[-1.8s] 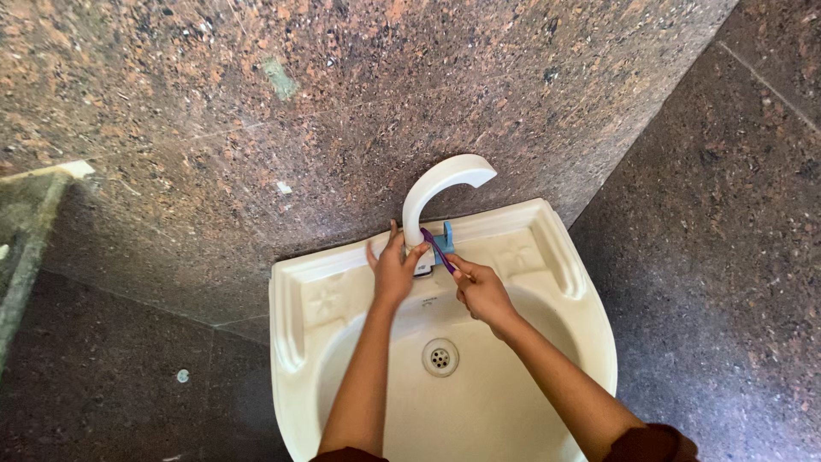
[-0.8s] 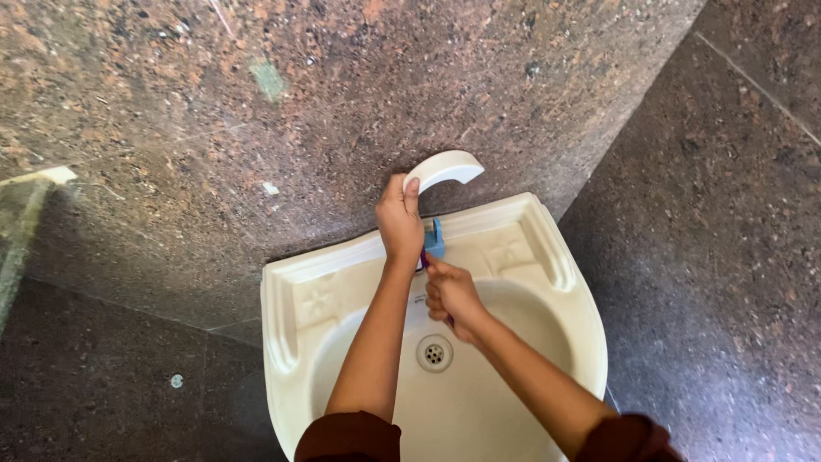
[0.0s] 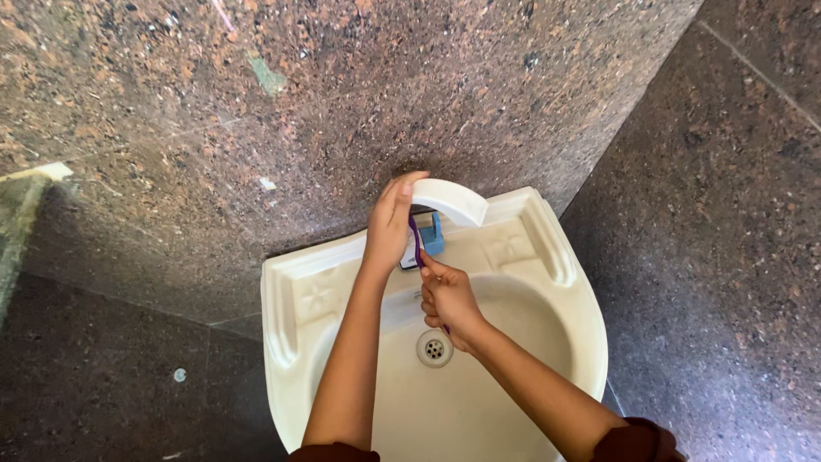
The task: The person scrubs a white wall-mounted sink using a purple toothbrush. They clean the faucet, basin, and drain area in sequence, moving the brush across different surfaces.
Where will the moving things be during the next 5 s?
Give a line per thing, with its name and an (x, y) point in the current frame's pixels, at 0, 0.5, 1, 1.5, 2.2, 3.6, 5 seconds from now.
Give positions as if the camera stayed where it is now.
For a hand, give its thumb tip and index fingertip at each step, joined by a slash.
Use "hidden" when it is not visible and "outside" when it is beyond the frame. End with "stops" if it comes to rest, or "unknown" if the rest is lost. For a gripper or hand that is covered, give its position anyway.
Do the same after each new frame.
purple toothbrush: (421, 261) (420, 267) (423, 250) (425, 231) (386, 252) (378, 271) (403, 242)
white curved faucet spout: (439, 194) (449, 203) (401, 234) (368, 219) stops
left hand: (405, 184)/(422, 179) (455, 189)/(472, 193) (426, 236)/(411, 235) (374, 251)/(352, 218) (371, 253)/(342, 234) (371, 252)/(341, 239) (357, 254)/(343, 235)
right hand: (424, 277)/(413, 260) (416, 274)/(408, 254) (425, 275)/(418, 262) (433, 240)/(418, 224) (429, 273)/(393, 261) (426, 285)/(381, 262) (410, 260)/(402, 233)

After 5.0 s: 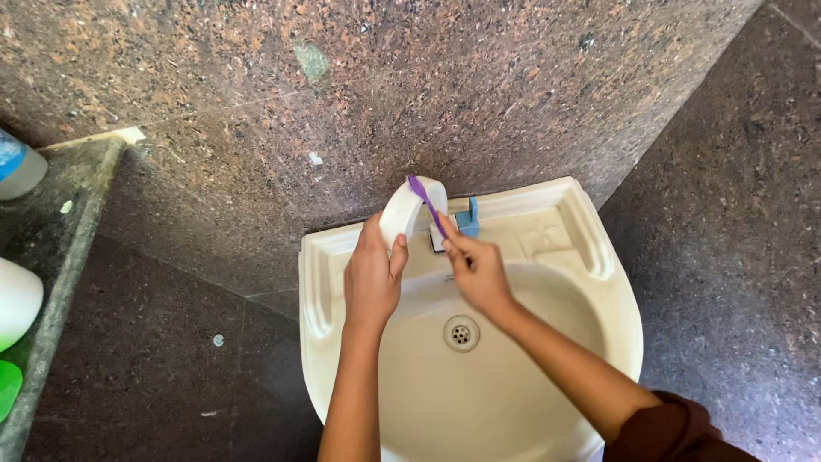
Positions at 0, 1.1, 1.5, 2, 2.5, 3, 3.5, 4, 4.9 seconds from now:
purple toothbrush: (440, 227) (427, 248) (428, 237) (454, 237) (486, 291) (503, 265) (529, 241) (535, 215) (516, 195)
white curved faucet spout: (404, 203) (399, 200) (401, 202) (433, 209) (458, 202) (463, 198) (474, 192) stops
left hand: (398, 233)/(384, 214) (370, 213)/(399, 230) (368, 214)/(400, 230) (417, 232)/(430, 236) (449, 229)/(467, 225) (459, 225)/(478, 214) (474, 221)/(495, 211) (482, 228)/(491, 201) (471, 226)/(490, 200)
right hand: (446, 245)/(440, 218) (429, 265)/(429, 239) (429, 257)/(430, 228) (456, 257)/(452, 232) (495, 310)/(486, 281) (514, 286)/(508, 257) (566, 271)/(532, 237) (571, 230)/(549, 214) (540, 214)/(527, 199)

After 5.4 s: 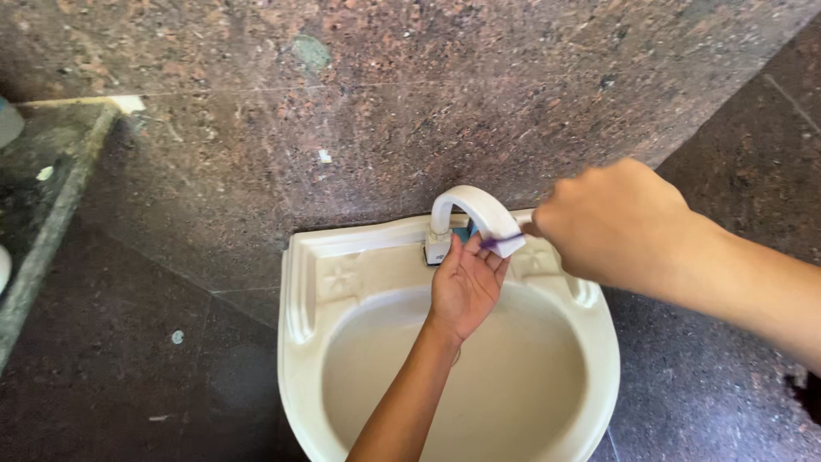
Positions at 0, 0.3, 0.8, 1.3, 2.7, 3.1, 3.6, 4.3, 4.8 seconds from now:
purple toothbrush: (521, 235) (501, 230) (507, 225) (474, 187) (455, 250) (461, 265) (487, 293) (454, 283) (451, 295)
white curved faucet spout: (482, 208) (478, 208) (478, 206) (478, 211) (451, 223) (432, 222) (438, 227) stops
left hand: (451, 230)/(498, 219) (449, 232)/(495, 224) (447, 231)/(498, 221) (493, 243)/(505, 227) (401, 239)/(415, 227) (410, 277)/(405, 268) (351, 320)/(345, 293) (340, 316)/(344, 289) (337, 313)/(343, 288)
right hand: (569, 234)/(575, 236) (554, 236)/(549, 238) (556, 227)/(560, 227) (498, 188)/(495, 189) (468, 287)/(460, 246) (477, 306)/(470, 261) (502, 331)/(490, 289) (470, 318)/(465, 286) (469, 332)/(457, 293)

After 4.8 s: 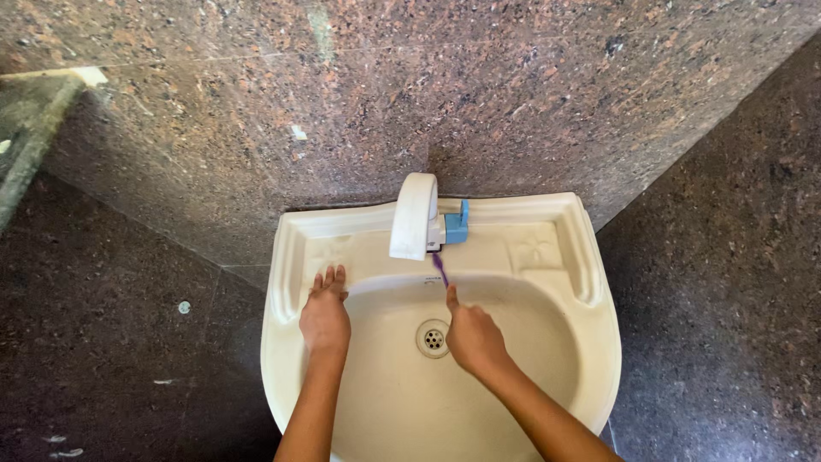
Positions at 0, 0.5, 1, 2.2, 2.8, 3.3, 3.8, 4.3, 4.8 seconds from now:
purple toothbrush: (448, 285) (429, 269) (432, 283) (524, 265) (517, 259) (500, 260) (472, 273) (458, 285) (465, 275)
left hand: (331, 295)/(339, 270) (335, 294)/(342, 270) (326, 308)/(333, 281) (317, 323)/(324, 289) (328, 324)/(320, 289) (343, 313)/(330, 281) (392, 228)/(402, 209) (435, 230)/(407, 199) (432, 232)/(403, 198)
right hand: (462, 324)/(455, 283) (457, 299)/(439, 267) (446, 330)/(438, 282) (535, 296)/(529, 263) (515, 271)/(520, 265) (500, 285)/(502, 255) (473, 287)/(466, 277) (464, 283)/(458, 275) (476, 276)/(479, 285)

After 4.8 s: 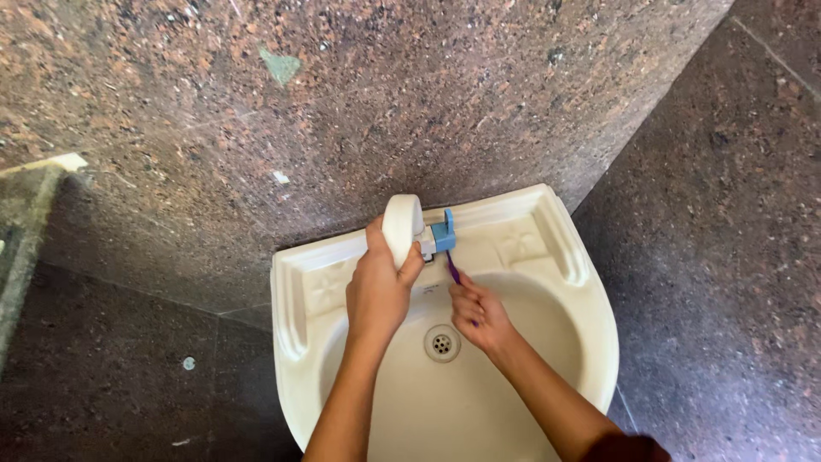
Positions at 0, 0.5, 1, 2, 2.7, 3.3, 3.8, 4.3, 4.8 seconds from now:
purple toothbrush: (455, 276) (453, 277) (450, 266) (511, 260) (536, 251) (531, 243) (553, 250) (554, 245) (551, 251)
white curved faucet spout: (399, 223) (400, 225) (385, 222) (385, 219) (405, 223) (415, 223) (415, 228) (424, 213) (427, 217)
left hand: (416, 245)/(382, 216) (416, 247)/(384, 215) (401, 249)/(377, 212) (395, 245)/(370, 211) (418, 239)/(384, 208) (433, 254)/(408, 200) (442, 264)/(422, 203) (444, 283)/(411, 228) (328, 347)/(328, 317)
right hand: (466, 275)/(471, 284) (470, 295)/(462, 290) (484, 271)/(457, 258) (520, 273)/(516, 260) (553, 283)/(539, 249) (536, 265)/(529, 249) (565, 280)/(555, 247) (564, 274)/(553, 244) (561, 284)/(553, 249)

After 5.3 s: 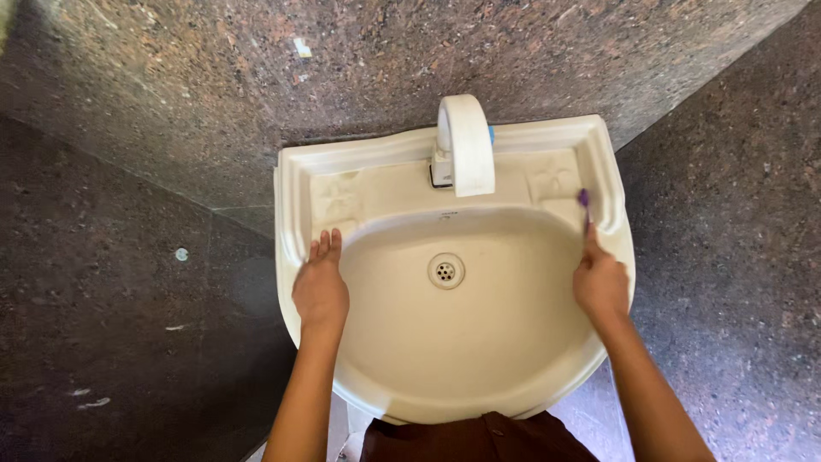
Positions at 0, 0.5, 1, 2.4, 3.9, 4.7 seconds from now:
purple toothbrush: (588, 221) (540, 232) (545, 235) (591, 219) (387, 204) (447, 217)
left hand: (320, 271)/(334, 232) (338, 251)/(342, 208) (341, 252)/(345, 209) (323, 264)/(327, 232) (328, 363)/(301, 280) (306, 306)/(319, 254)
right hand: (587, 258)/(585, 223) (542, 271)/(538, 229) (552, 262)/(545, 229) (590, 257)/(589, 221) (403, 231)/(392, 198) (475, 248)/(452, 213)

